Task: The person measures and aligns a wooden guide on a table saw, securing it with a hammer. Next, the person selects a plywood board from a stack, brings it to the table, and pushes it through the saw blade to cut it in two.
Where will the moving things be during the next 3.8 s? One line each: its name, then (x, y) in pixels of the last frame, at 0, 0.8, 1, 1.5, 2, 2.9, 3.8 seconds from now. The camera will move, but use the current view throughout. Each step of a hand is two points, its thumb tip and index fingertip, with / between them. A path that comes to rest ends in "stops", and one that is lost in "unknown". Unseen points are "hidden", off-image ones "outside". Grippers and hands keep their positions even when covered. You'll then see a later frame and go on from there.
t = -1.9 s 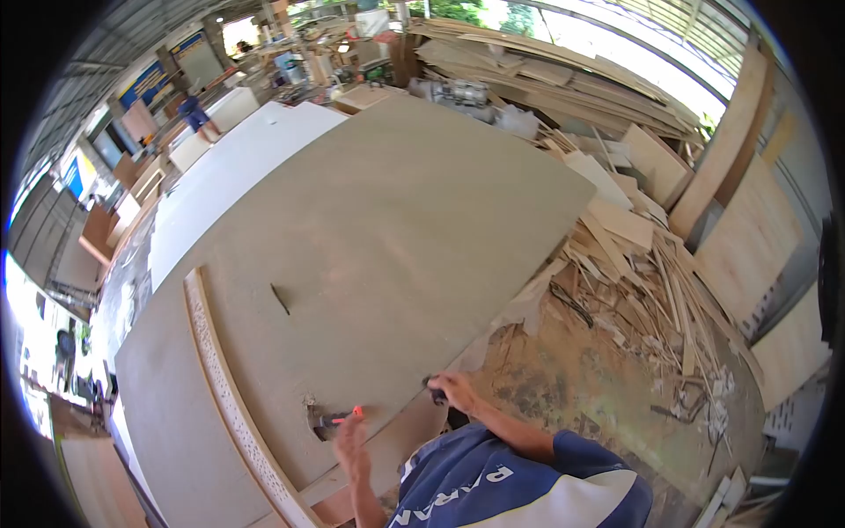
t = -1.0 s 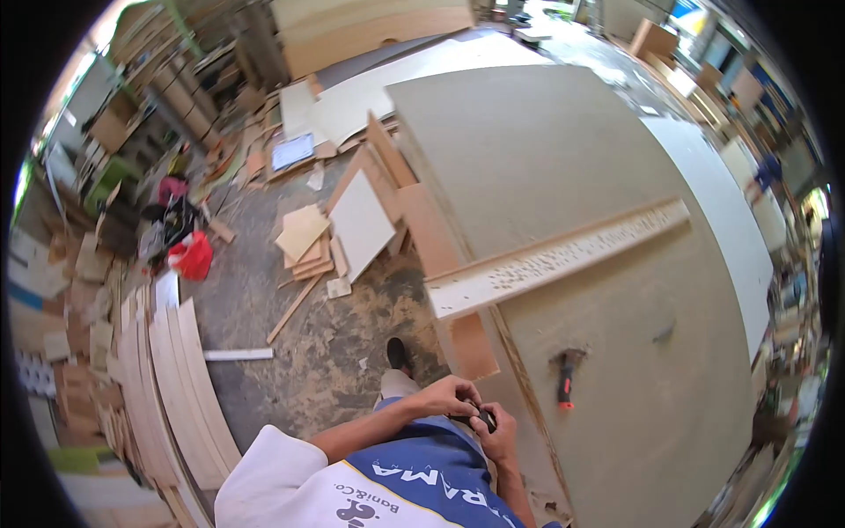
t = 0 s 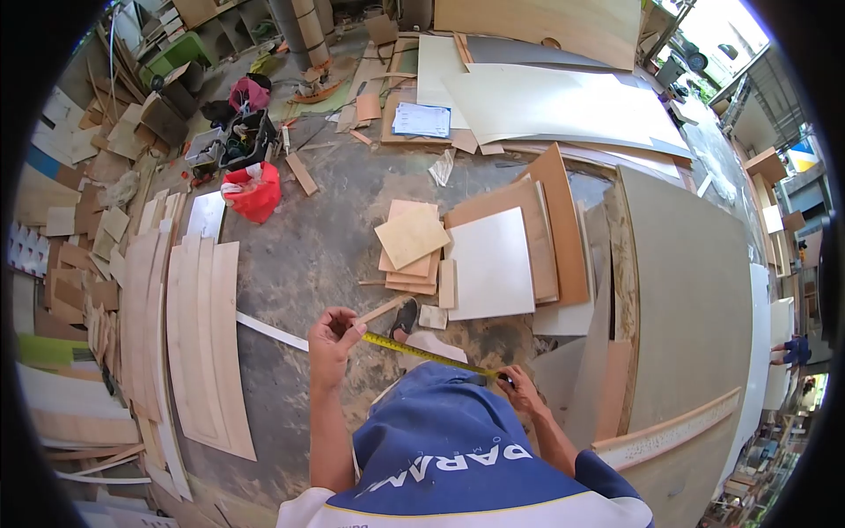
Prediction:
black tape measure with yellow blade: (503, 378) (438, 227) (425, 197) (389, 139) (383, 151) (350, 303) (365, 441)
left hand: (365, 329)/(355, 315) (321, 166)/(304, 156) (335, 129)/(324, 126) (366, 101)/(366, 104) (382, 126)/(384, 130) (389, 236)/(389, 239) (471, 441)/(469, 441)
right hand: (498, 383)/(498, 373) (439, 249)/(440, 249) (422, 215)/(424, 217) (386, 144)/(391, 150) (378, 149)/(383, 157) (348, 297)/(356, 301) (370, 432)/(372, 430)

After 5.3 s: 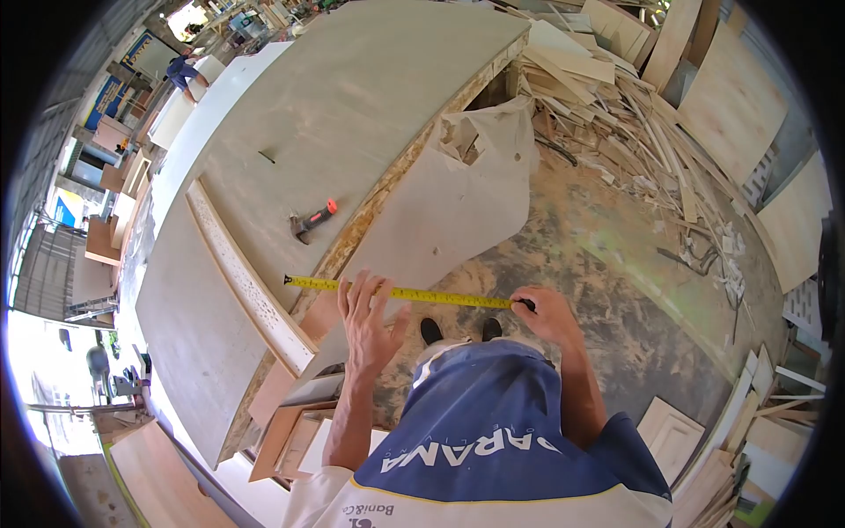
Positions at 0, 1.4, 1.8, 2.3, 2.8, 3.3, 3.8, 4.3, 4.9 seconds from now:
black tape measure with yellow blade: (524, 305) (516, 283) (531, 280) (546, 281) (560, 283) (558, 281) (557, 282) (559, 284) (536, 286)
left hand: (406, 307)/(391, 283) (378, 291)/(367, 283) (361, 289)/(351, 280) (352, 293)/(341, 284) (355, 290)/(344, 283) (359, 293)/(348, 286) (360, 292)/(349, 285) (362, 293)/(352, 285) (384, 288)/(374, 281)
right hand: (516, 306)/(514, 301) (509, 289)/(506, 283) (525, 287)/(523, 282) (540, 287)/(537, 282) (551, 289)/(548, 283) (549, 288)/(549, 282) (549, 289)/(548, 284) (551, 290)/(550, 285) (529, 292)/(529, 286)

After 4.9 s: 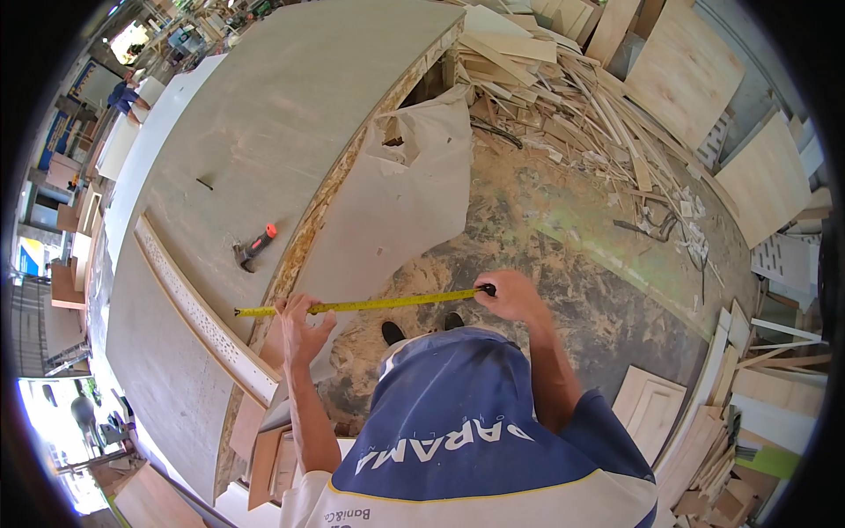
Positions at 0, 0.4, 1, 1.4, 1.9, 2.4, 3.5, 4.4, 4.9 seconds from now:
black tape measure with yellow blade: (486, 290) (483, 290) (481, 288) (459, 291) (458, 292) (431, 305) (424, 309) (416, 307) (375, 303)
left hand: (330, 314)/(319, 308) (337, 315)/(325, 308) (340, 313)/(329, 307) (364, 311)/(352, 305) (368, 312)/(357, 306) (390, 315)/(379, 309) (393, 318)/(381, 312) (391, 317)/(380, 308) (355, 315)/(344, 309)
right hand: (479, 296)/(479, 289) (477, 296)/(477, 288) (478, 295)/(477, 287) (454, 298)/(455, 290) (453, 298)/(453, 290) (426, 309)/(427, 302) (417, 313)/(425, 306) (404, 311)/(419, 305) (365, 310)/(381, 303)

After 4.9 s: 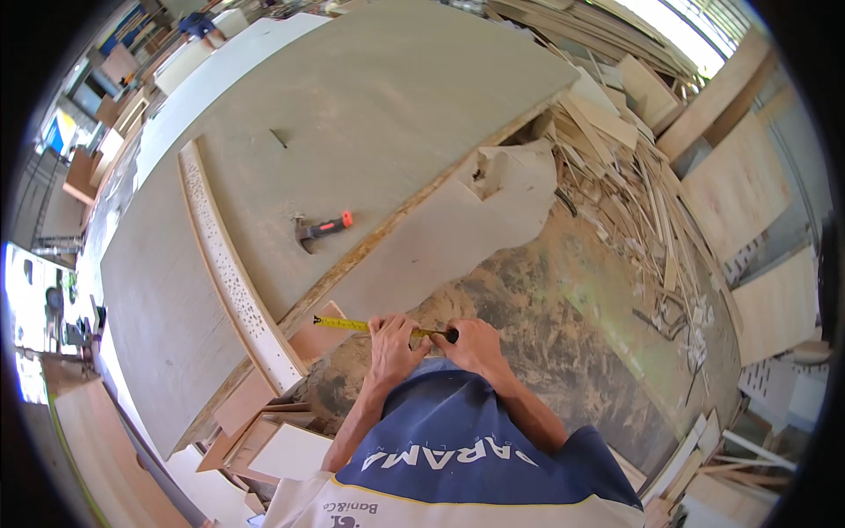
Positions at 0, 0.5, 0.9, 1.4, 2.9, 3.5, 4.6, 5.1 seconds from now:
black tape measure with yellow blade: (450, 335) (371, 322) (353, 268) (377, 171) stops
long wooden guide with speckled white face: (224, 271) (224, 271) (224, 271) (215, 240) (204, 247) (200, 257) (189, 264) (183, 272)
left hand: (425, 340)/(416, 331) (355, 330)/(344, 323) (334, 280)/(326, 264) (261, 306)/(220, 311) (243, 297)/(214, 300) (238, 305)/(208, 307) (227, 315)/(201, 319) (223, 323)/(197, 327)
right hand: (436, 338)/(450, 335) (367, 332)/(377, 325) (358, 280)/(356, 260) (370, 179)/(376, 158) (327, 237)/(324, 217) stops

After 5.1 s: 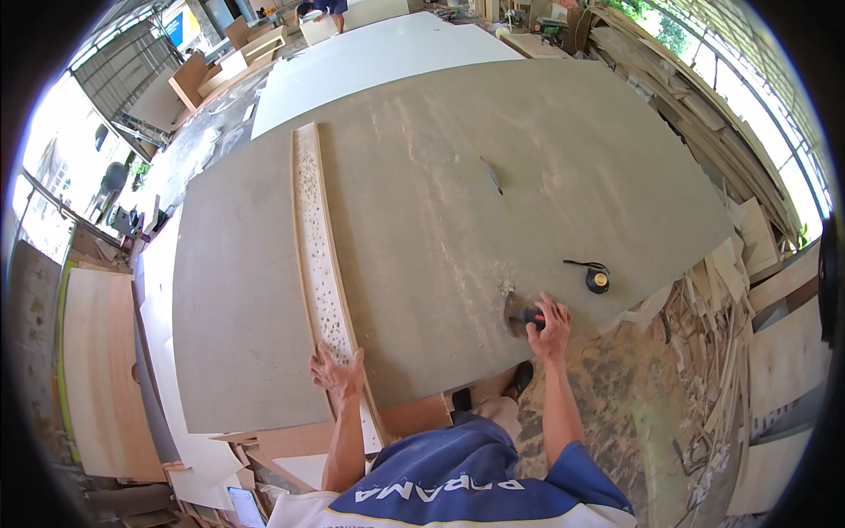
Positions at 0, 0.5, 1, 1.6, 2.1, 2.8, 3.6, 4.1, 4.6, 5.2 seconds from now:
black tape measure with yellow blade: (598, 280) (598, 280) (598, 280) (593, 279) (546, 285) (555, 266) (565, 163) (565, 172) stops
long wooden guide with speckled white face: (317, 267) (322, 270) (317, 269) (318, 269) (318, 269) (318, 269) (312, 237) (310, 245) (309, 256) (308, 255)
left hand: (359, 355)/(320, 343) (357, 353)/(319, 343) (360, 354)/(320, 341) (452, 319)/(427, 311) (539, 287)/(532, 278) (479, 285)/(475, 279) (326, 244)/(326, 241) (342, 301)/(299, 284) (353, 355)/(313, 346) (349, 353)/(312, 346)
right hand: (534, 324)/(539, 304) (534, 325)/(537, 305) (561, 312)/(569, 289) (579, 285)/(589, 265) (543, 294)/(538, 278) (549, 279)/(550, 261) (566, 180)/(561, 171) stops

